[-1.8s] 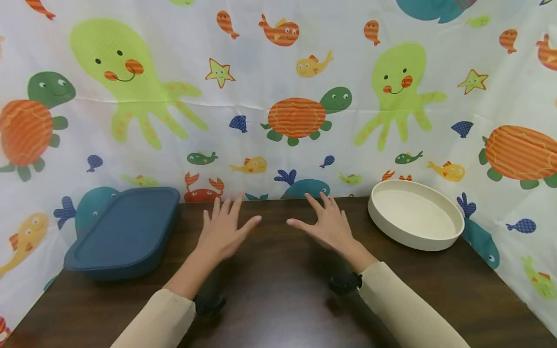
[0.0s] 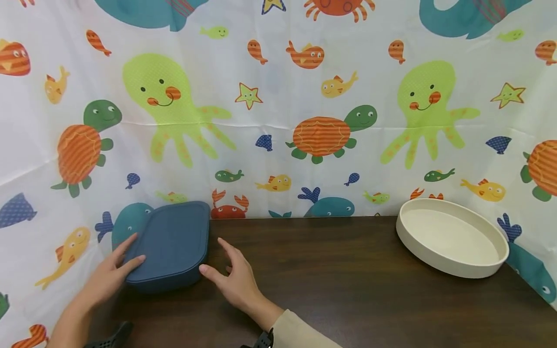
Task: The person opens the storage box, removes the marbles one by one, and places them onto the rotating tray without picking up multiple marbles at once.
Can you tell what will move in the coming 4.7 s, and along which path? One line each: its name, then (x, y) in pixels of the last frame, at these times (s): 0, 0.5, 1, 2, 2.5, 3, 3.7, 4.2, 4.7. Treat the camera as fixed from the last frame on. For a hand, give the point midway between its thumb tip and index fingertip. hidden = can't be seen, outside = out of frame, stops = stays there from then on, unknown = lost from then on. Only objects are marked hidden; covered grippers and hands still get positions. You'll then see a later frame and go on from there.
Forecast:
blue storage box: (171, 255) (173, 255) (183, 257) (223, 256) (249, 254) (274, 252) (303, 249) (320, 246) (321, 245)
blue box lid: (171, 241) (172, 240) (181, 242) (223, 242) (249, 240) (273, 238) (303, 236) (320, 234) (321, 233)
left hand: (128, 241) (131, 240) (138, 241) (180, 242) (205, 242) (229, 241) (258, 236) (276, 232) (295, 237)
right hand: (197, 247) (198, 243) (203, 243) (237, 243) (262, 240) (285, 238) (314, 238) (331, 235) (333, 234)

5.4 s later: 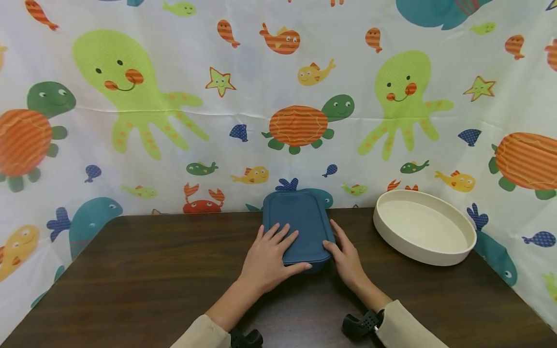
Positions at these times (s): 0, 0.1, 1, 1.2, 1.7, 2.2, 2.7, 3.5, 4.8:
blue box lid: (297, 227) (297, 227) (293, 214) (287, 212) (258, 215) (254, 222) (246, 225) (234, 236) (233, 244)
left hand: (285, 246) (288, 246) (276, 239) (269, 238) (247, 242) (237, 243) (227, 231) (195, 234) (206, 247)

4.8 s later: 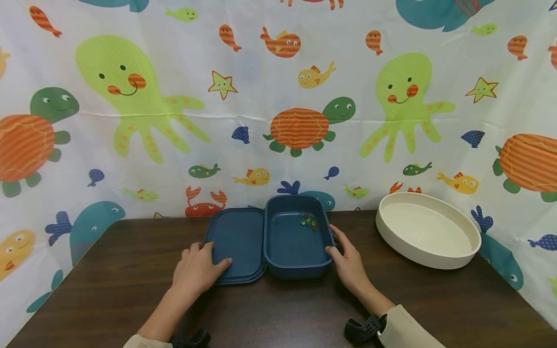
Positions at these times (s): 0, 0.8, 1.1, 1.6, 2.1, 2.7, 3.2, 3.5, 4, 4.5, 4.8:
left hand: (207, 249) (252, 230) (250, 230) (251, 227) (241, 223) stops
right hand: (310, 232) (310, 234) (310, 233) (308, 232) (308, 232) (307, 235) (319, 230) (357, 215) (451, 213) (452, 233) (455, 241)

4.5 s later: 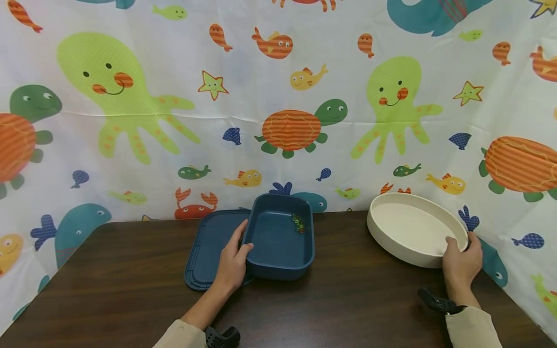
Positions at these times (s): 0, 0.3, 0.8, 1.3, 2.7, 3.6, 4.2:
round cream rotating tray: (417, 229) (417, 230) (414, 230) (397, 235) (366, 252) stops
right hand: (440, 233) (443, 240) (438, 239) (422, 237) (385, 235) stops

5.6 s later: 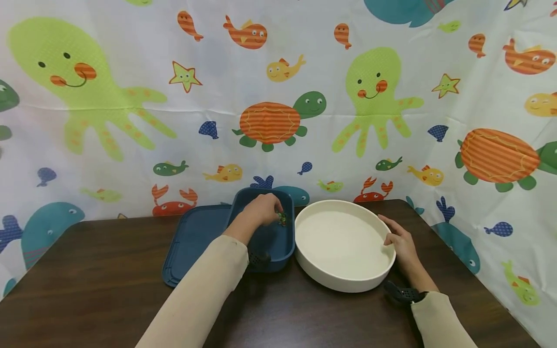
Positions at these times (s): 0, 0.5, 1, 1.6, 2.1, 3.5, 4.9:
left hand: (265, 215) (267, 216) (266, 222) (266, 220) (271, 210) (309, 235) (268, 218)

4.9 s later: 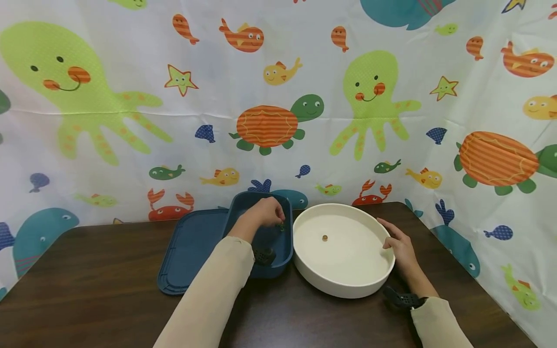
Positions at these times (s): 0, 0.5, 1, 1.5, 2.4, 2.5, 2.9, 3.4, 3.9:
left hand: (266, 221) (266, 227) (265, 225) (274, 210) (301, 229) (301, 231) (300, 236) (303, 231) (281, 213)

